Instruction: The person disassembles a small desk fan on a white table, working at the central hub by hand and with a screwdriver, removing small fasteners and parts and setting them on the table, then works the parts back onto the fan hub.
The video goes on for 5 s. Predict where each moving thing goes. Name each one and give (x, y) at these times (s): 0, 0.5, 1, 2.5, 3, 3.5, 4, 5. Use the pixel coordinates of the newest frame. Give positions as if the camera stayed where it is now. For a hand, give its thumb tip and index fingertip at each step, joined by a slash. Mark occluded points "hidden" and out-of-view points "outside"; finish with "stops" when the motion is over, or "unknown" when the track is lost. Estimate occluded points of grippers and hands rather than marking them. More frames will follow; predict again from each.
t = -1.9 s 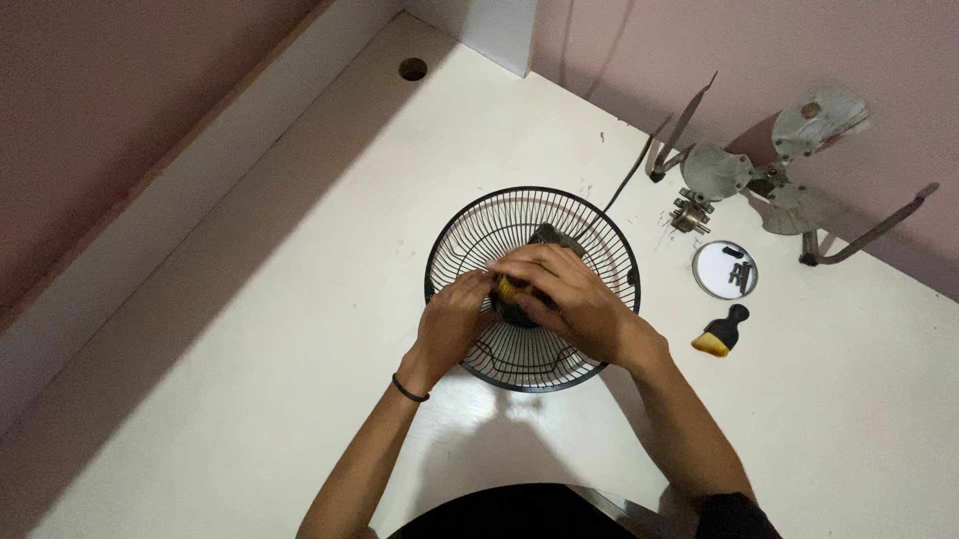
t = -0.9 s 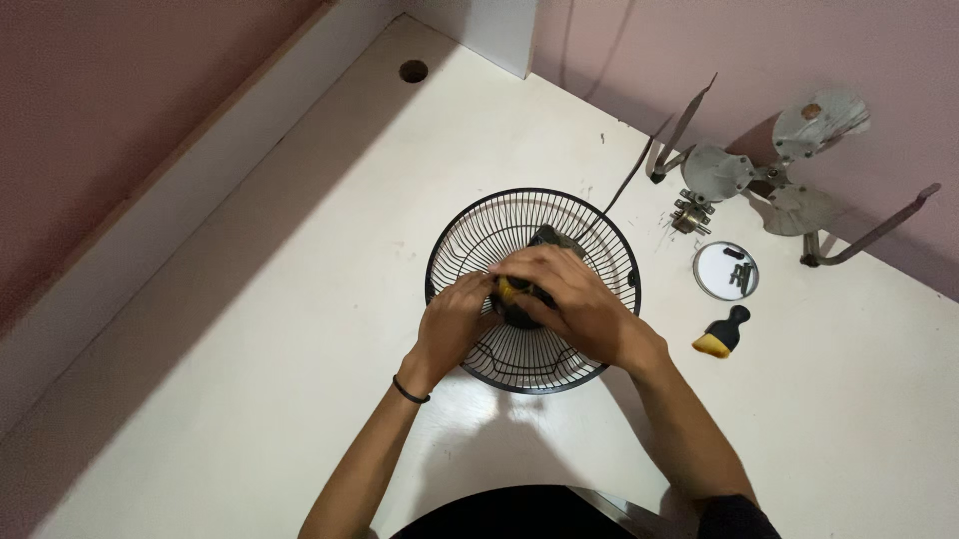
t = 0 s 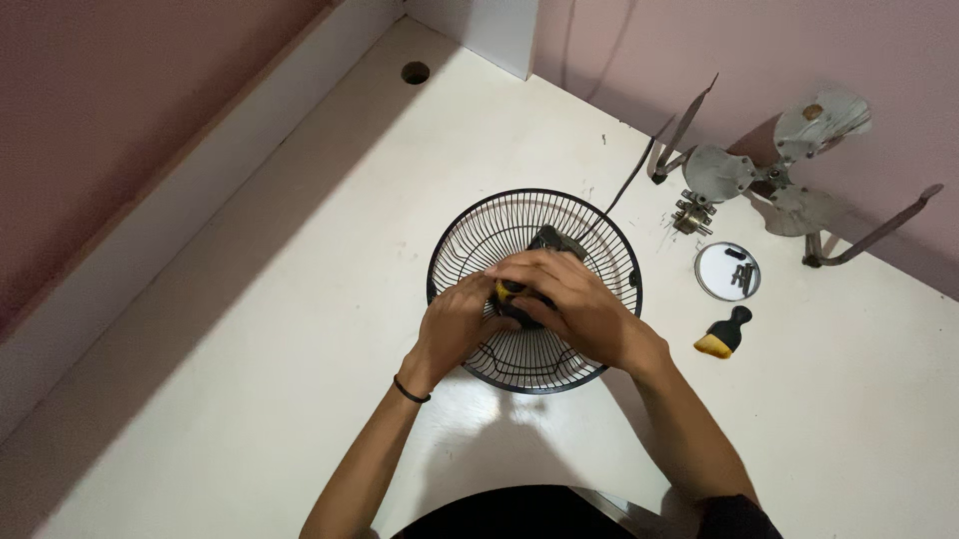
left hand: (514, 326)/(498, 282) (506, 324)/(502, 287) (495, 316)/(496, 279) (505, 324)/(504, 279) (497, 317)/(495, 286) (498, 317)/(499, 281) (506, 323)/(502, 287) (497, 315)/(498, 280)
right hand: (517, 311)/(494, 273) (513, 301)/(498, 257) (511, 315)/(504, 285) (509, 313)/(500, 278) (513, 315)/(492, 281) (511, 311)/(502, 274) (515, 324)/(497, 298) (511, 322)/(499, 294)

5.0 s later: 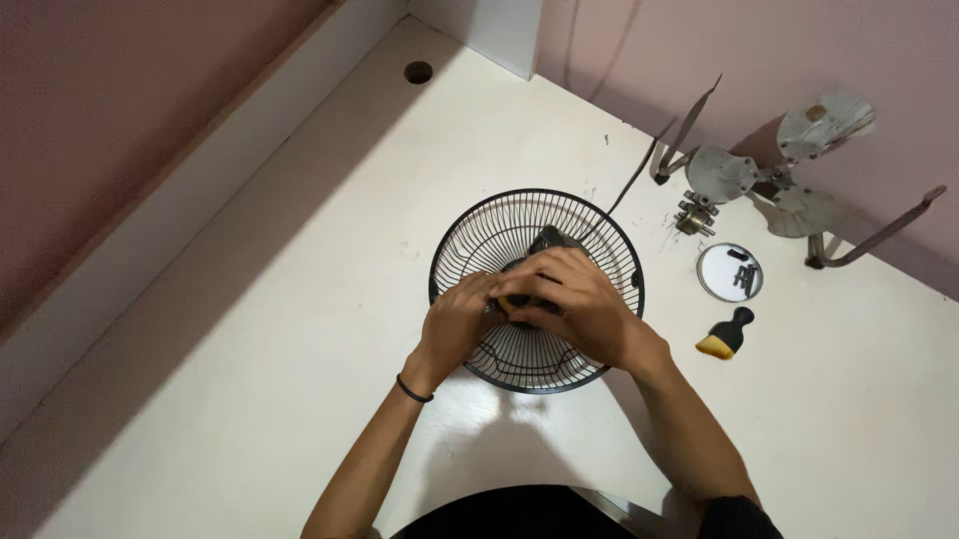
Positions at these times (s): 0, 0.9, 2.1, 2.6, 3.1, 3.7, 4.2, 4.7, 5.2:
right hand: (513, 322)/(500, 294) (518, 322)/(497, 292) (509, 319)/(502, 285) (510, 310)/(495, 270) (506, 315)/(497, 284) (513, 304)/(498, 260) (511, 314)/(507, 277) (518, 308)/(501, 264) (522, 316)/(508, 279)

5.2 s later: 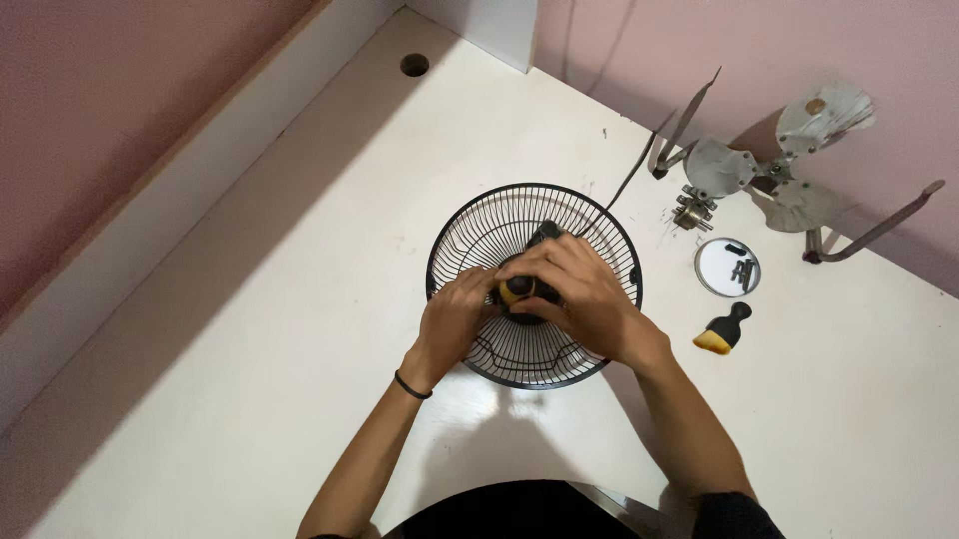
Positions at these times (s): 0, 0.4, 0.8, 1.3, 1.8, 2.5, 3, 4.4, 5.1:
right hand: (519, 312)/(506, 274) (508, 313)/(491, 275) (516, 318)/(492, 287) (508, 321)/(501, 284) (499, 306)/(508, 267) (524, 314)/(497, 271) (520, 317)/(507, 280) (523, 311)/(495, 263) (519, 308)/(501, 269)

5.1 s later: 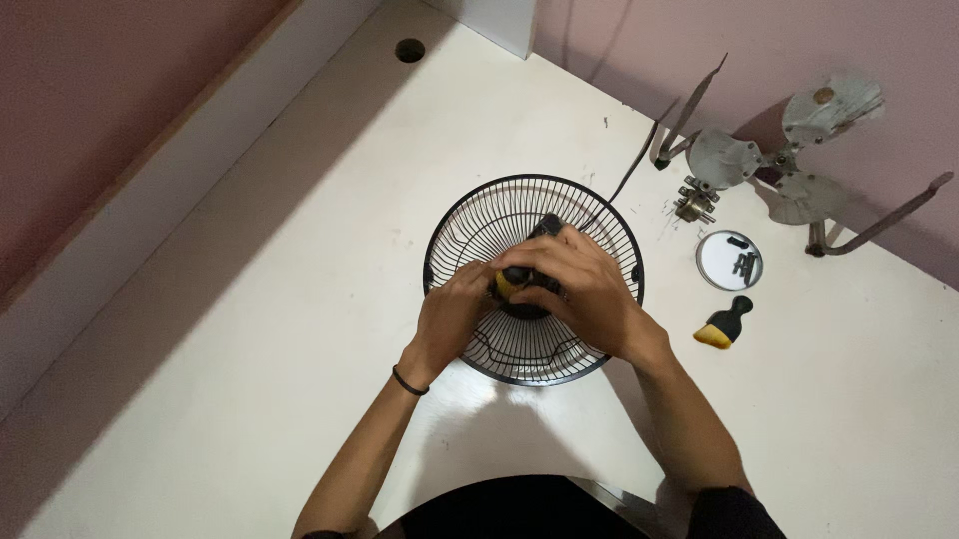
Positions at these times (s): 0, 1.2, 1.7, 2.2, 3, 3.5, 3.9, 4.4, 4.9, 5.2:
yellow and black screwdriver: (511, 279) (513, 276) (513, 282) (505, 278) (538, 281) (568, 264) (639, 266) (672, 303) (702, 342) (712, 359)
left hand: (493, 299)/(495, 267) (496, 301)/(496, 269) (496, 302)/(498, 263) (486, 300)/(489, 273) (498, 301)/(497, 276) (502, 296)/(500, 269) (503, 273)/(504, 256) (592, 345)/(601, 324) (678, 379)/(681, 342) (677, 384)/(676, 358)
right hand: (517, 300)/(499, 261) (515, 303)/(492, 256) (518, 310)/(504, 266) (495, 310)/(498, 265) (511, 292)/(550, 263) (541, 267)/(583, 232) (660, 245)/(696, 220) (697, 270)/(705, 255) (730, 304)/(732, 294) (732, 318)/(732, 309)

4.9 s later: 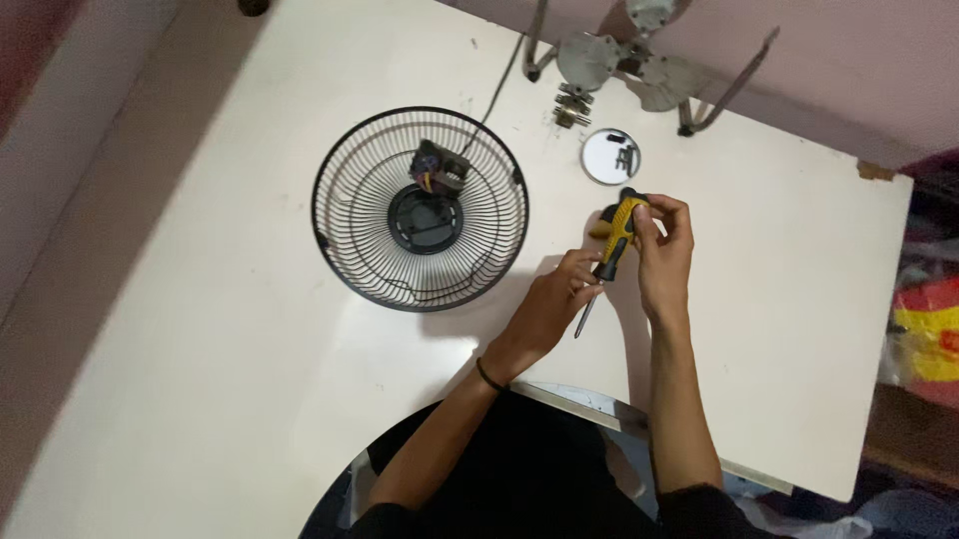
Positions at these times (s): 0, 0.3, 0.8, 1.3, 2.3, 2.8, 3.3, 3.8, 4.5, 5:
yellow and black screwdriver: (616, 244) (630, 256) (632, 262) (626, 257) (630, 253) (630, 249) (639, 250) stops
dark metal fan motor with wires: (439, 169) (439, 169) (439, 169) (439, 169) (439, 169) (439, 169) (439, 169) (444, 172) (454, 185) (452, 183)
left hand: (606, 285)/(604, 251) (610, 291)/(606, 267) (598, 303)/(605, 284) (587, 301)/(590, 282) (592, 313)/(591, 289) (612, 295)/(621, 271) (550, 267)/(561, 242) (426, 195)/(434, 182) (452, 201)/(452, 186) (444, 199)/(452, 190)
right hand: (642, 206)/(645, 196) (647, 218)/(647, 211) (617, 239)/(633, 221) (606, 246)/(622, 230) (604, 251)/(623, 230) (625, 242)/(642, 226) (535, 241)/(530, 206) (470, 210)/(473, 169) (472, 238)/(479, 180) (473, 235)/(479, 185)

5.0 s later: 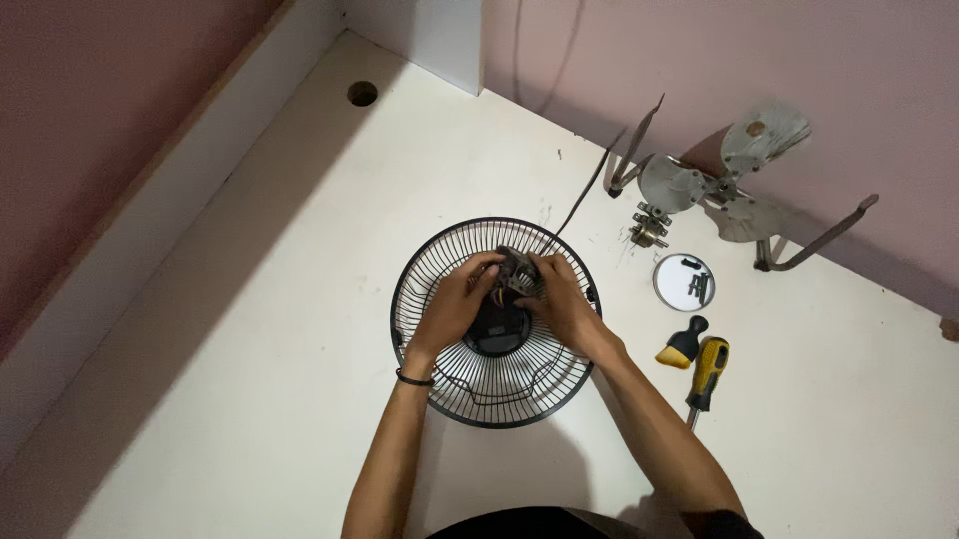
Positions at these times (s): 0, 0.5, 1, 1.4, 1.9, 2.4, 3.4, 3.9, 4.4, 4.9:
dark metal fan motor with wires: (515, 273) (516, 275) (519, 274) (526, 282) (532, 287) (530, 297) (517, 319) (503, 327) (516, 320) (510, 326)
left hand: (497, 271)/(504, 261) (490, 273)/(501, 261) (485, 280)/(497, 262) (491, 287)/(502, 266) (477, 280)/(486, 260) (484, 321)/(479, 288) (452, 294)/(462, 282) (495, 308)/(494, 281) (535, 318)/(520, 269) (534, 340)/(522, 281)
right hand: (518, 306)/(530, 256) (517, 306)/(533, 250) (520, 304)/(541, 231) (521, 303)/(542, 233) (522, 305)/(544, 237) (522, 307)/(542, 242) (526, 344)/(526, 268) (518, 347)/(516, 274) (522, 338)/(529, 261) (520, 349)/(520, 279)

